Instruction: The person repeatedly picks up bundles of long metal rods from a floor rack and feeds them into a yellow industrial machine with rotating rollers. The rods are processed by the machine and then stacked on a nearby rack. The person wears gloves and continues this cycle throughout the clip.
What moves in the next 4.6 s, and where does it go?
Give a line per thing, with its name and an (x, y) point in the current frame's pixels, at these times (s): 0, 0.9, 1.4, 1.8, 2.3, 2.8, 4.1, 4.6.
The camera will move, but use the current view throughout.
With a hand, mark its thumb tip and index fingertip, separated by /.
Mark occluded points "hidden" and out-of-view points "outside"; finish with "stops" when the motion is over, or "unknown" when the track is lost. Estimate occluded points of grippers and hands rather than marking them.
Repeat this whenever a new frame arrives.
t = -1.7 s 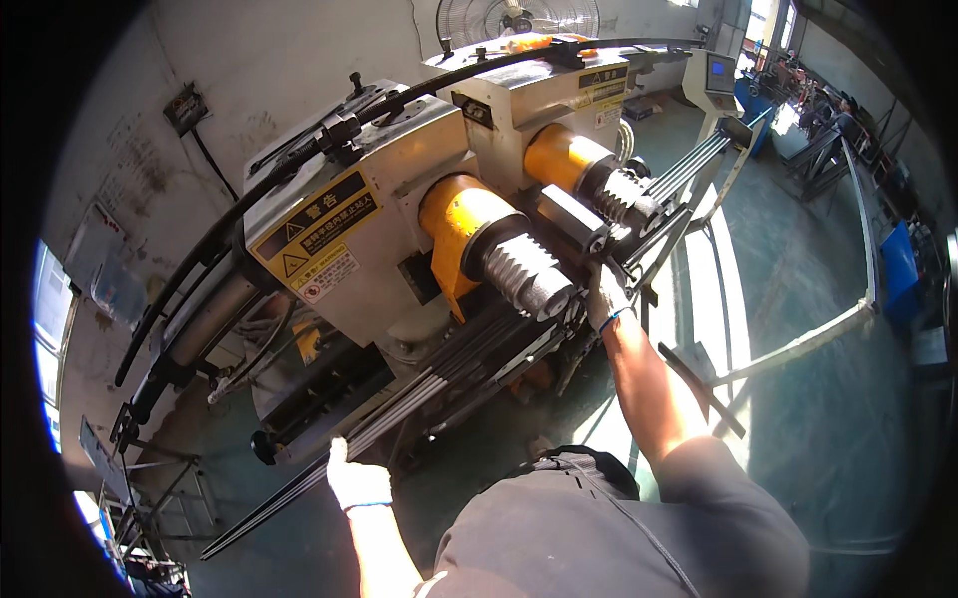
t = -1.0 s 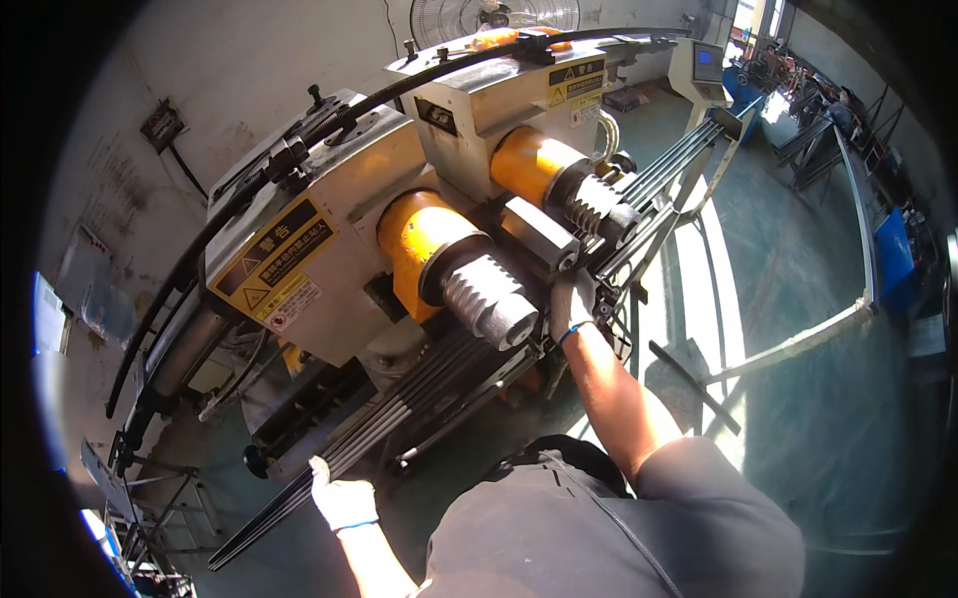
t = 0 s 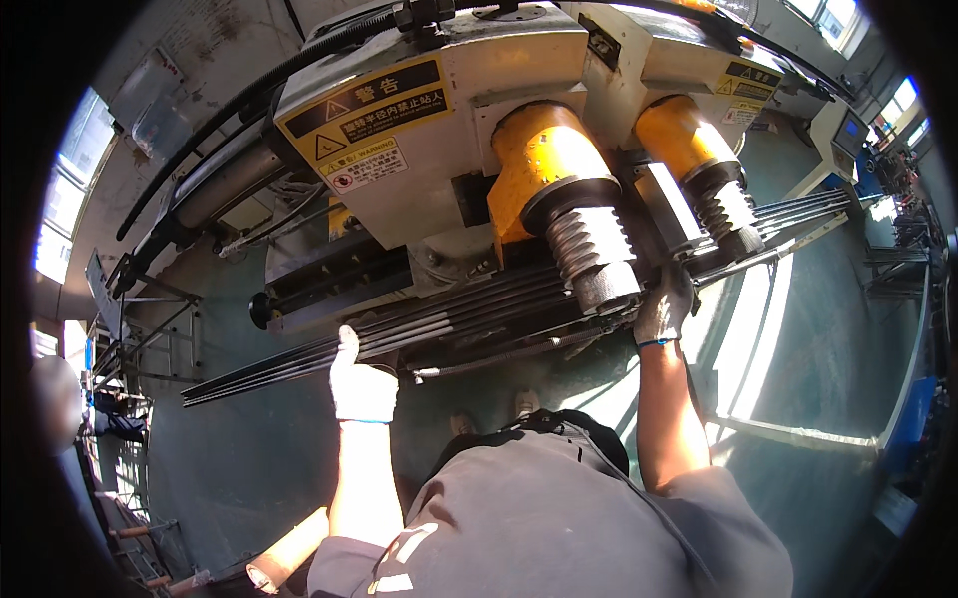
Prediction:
bundle of long dark metal rods: (641, 266) (309, 370) (317, 375) (319, 381) (275, 372) (654, 259) stops
left hand: (341, 332)/(363, 326) (192, 390)/(194, 382) (196, 389)/(194, 382) (196, 390)/(191, 382) (183, 406)/(195, 389) (365, 403)/(377, 397) (346, 394)/(355, 395) (178, 344)/(197, 305)
right hand: (661, 257)/(660, 257) (630, 389)/(645, 367) (623, 412)/(638, 388) (619, 413)/(623, 411) (592, 396)/(589, 408) (610, 374)/(619, 379) (670, 329)/(665, 326) (682, 243)/(662, 236)

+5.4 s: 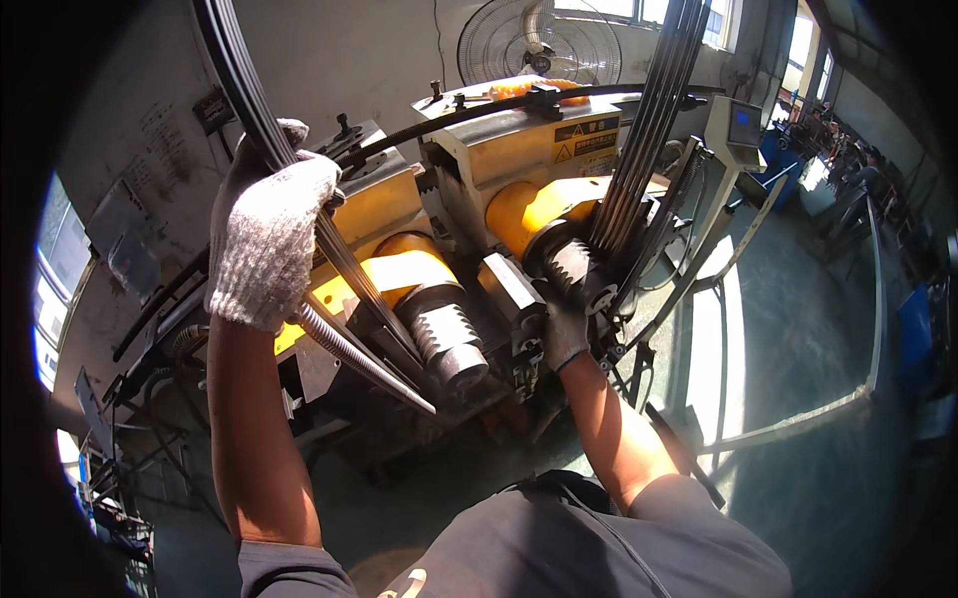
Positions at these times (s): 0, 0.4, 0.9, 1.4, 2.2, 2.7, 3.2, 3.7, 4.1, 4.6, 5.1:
bundle of long dark metal rods: (524, 347) (534, 341) (531, 347) (533, 343) (527, 338) (519, 335) (517, 332) (530, 373) (517, 519) outside hidden
left hand: (315, 167)/(325, 167) (382, 151)/(369, 132) (370, 168)/(353, 148) (370, 156)/(347, 160) (320, 179)/(313, 171) (312, 185)/(322, 153) (302, 166)/(297, 167) (294, 307)/(272, 283) unknown
right hand: (537, 295)/(535, 280) (551, 287)/(549, 278) (524, 311)/(532, 287) (538, 287)/(533, 270) (528, 316)/(528, 308) (537, 311)/(528, 309) (540, 317)/(527, 318) (566, 336)/(556, 321) (480, 409)/(478, 384) outside unknown

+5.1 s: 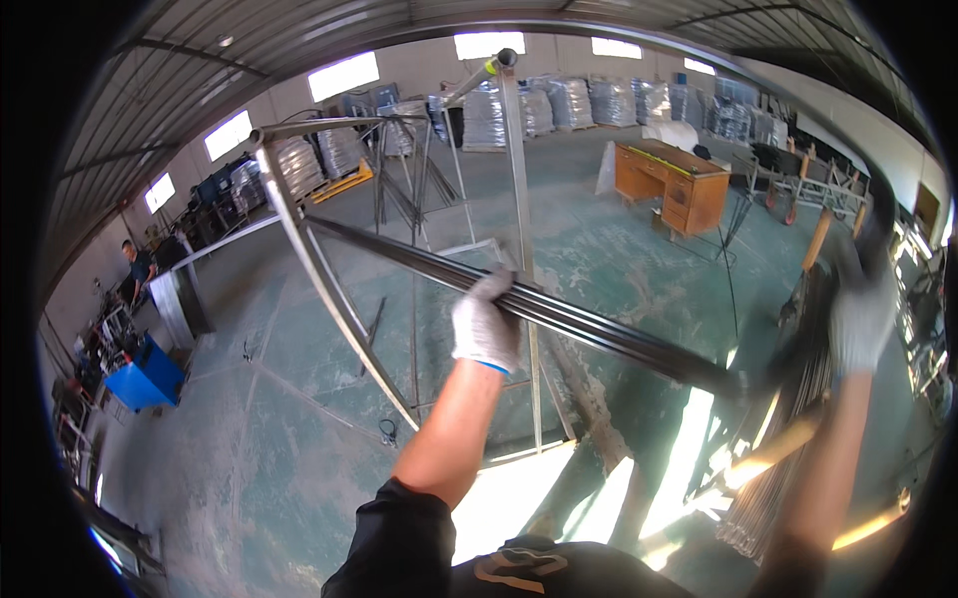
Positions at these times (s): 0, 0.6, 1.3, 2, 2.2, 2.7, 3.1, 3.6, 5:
bundle of long dark metal rods: hidden hidden (849, 398) (863, 407) (872, 406) (881, 452) (885, 515) hidden hidden
left hand: (501, 274)/(501, 269) (543, 340)/(552, 339) (789, 424)/(790, 420) (801, 467)/(795, 467) (802, 471)/(797, 472) (773, 489)/(776, 490) (810, 507)/(806, 507) unknown
right hand: (848, 236)/(848, 231) (598, 413)/(599, 399) (746, 506)/(766, 522) (761, 518)/(760, 528) (776, 509)/(766, 525) outside outside unknown

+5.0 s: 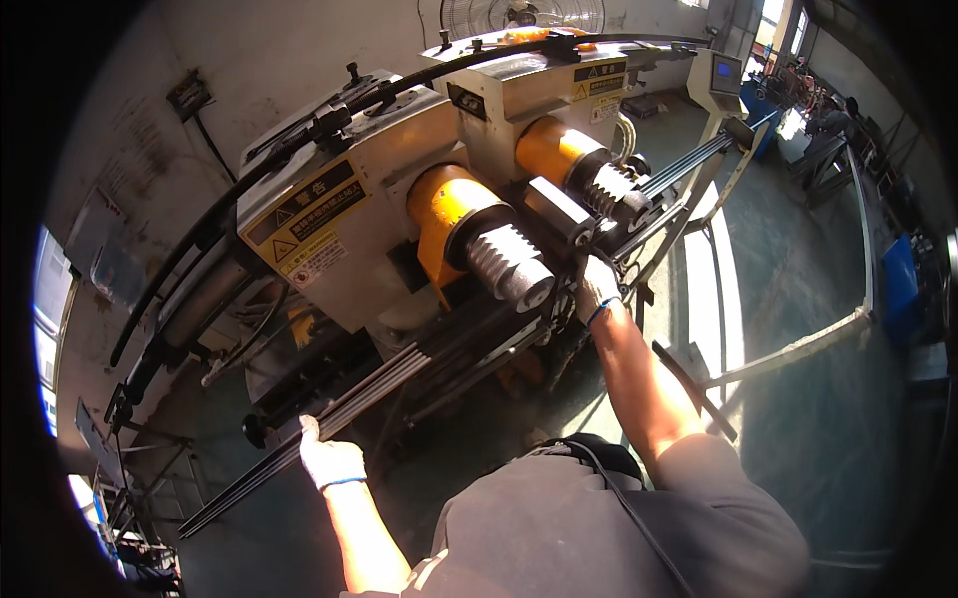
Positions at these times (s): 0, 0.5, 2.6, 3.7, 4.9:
bundle of long dark metal rods: (551, 284) (560, 260) (486, 304) (637, 279) (564, 260)
left hand: (298, 407)/(318, 415) (279, 427)/(301, 427) (203, 507)/(206, 495) (386, 464)/(384, 451) (265, 445)/(276, 443)
right hand: (568, 274)/(567, 269) (577, 249)/(570, 242) (593, 419)/(594, 426) (604, 339)/(607, 345) (569, 252)/(570, 247)

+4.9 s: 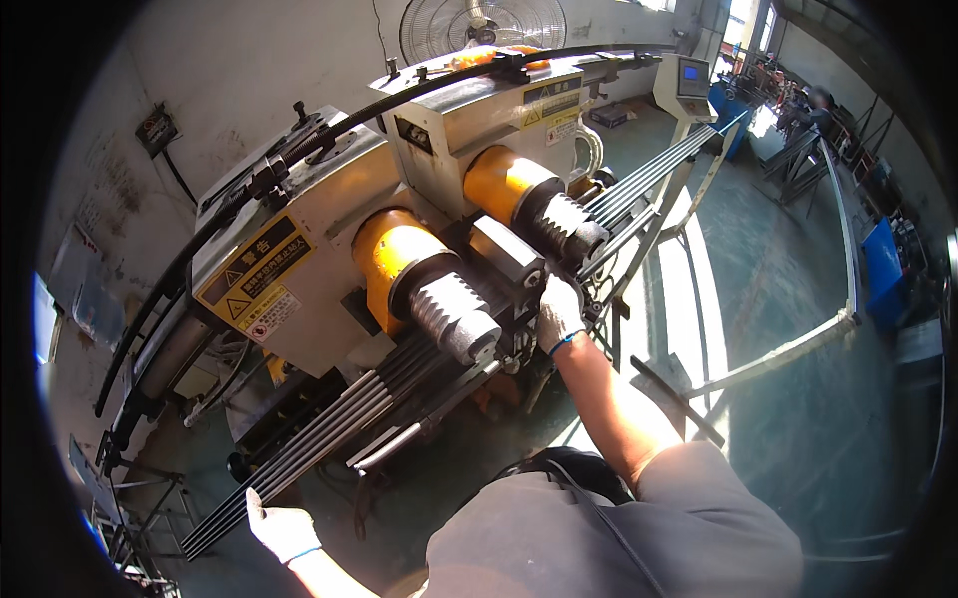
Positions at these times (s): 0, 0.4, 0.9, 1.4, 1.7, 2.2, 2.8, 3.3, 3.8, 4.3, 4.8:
bundle of long dark metal rods: (521, 293) (518, 305) (517, 318) (513, 317) (512, 318) (512, 315) (511, 312) (505, 314) (506, 319) (502, 313) (555, 312)
left hand: (242, 494)/(252, 492) (142, 423)/(141, 402) (215, 219)/(219, 196) (357, 113)/(337, 95) (355, 114)/(336, 93) (347, 122)/(328, 115) (316, 147)/(320, 127) (286, 146)/(287, 154) (275, 160)/(269, 158) (279, 170)/(271, 162) (337, 509)/(283, 478)
right hand: (524, 287)/(526, 280) (520, 276)/(514, 273) (528, 248)/(520, 237) (523, 258)/(520, 245) (524, 279)/(518, 243) (529, 257)/(517, 238) (526, 250)/(521, 234) (523, 273)/(514, 270) (526, 276)/(511, 284) (525, 276)/(510, 280) (575, 315)/(554, 307)

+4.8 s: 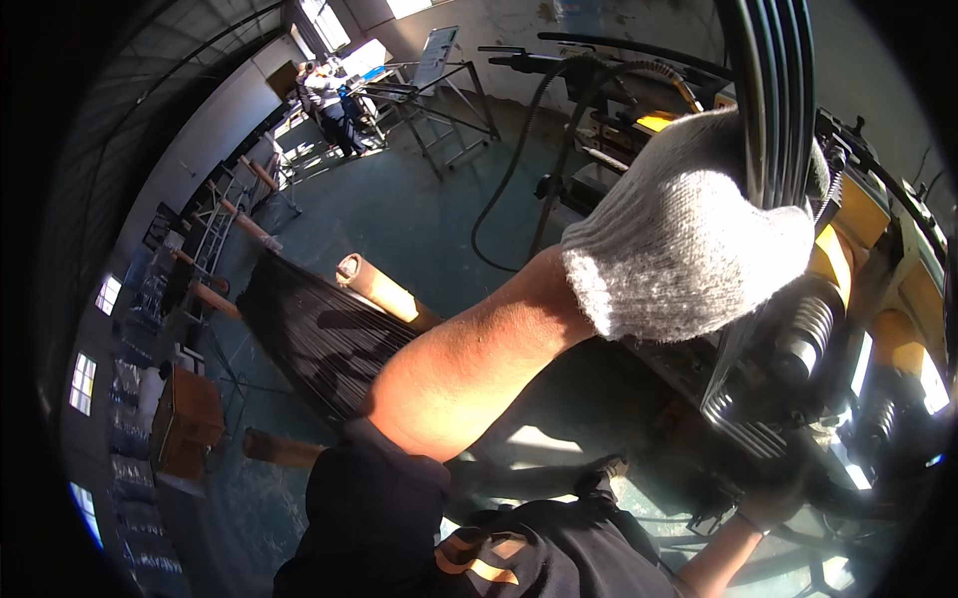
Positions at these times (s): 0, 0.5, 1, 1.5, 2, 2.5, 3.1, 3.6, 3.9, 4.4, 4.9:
bundle of long dark metal rods: (793, 456) (481, 531) (246, 540) hidden hidden hidden hidden hidden hidden hidden hidden
bundle of long dark metal rods: hidden hidden hidden hidden hidden (280, 355) (322, 320) (298, 331) (278, 336) (288, 381) (317, 409)
left hand: (798, 219)/(801, 182) (268, 461)/(256, 446) outside unknown
right hand: (804, 466)/(808, 446) (554, 407)/(566, 395) (253, 442)/(267, 435) unknown

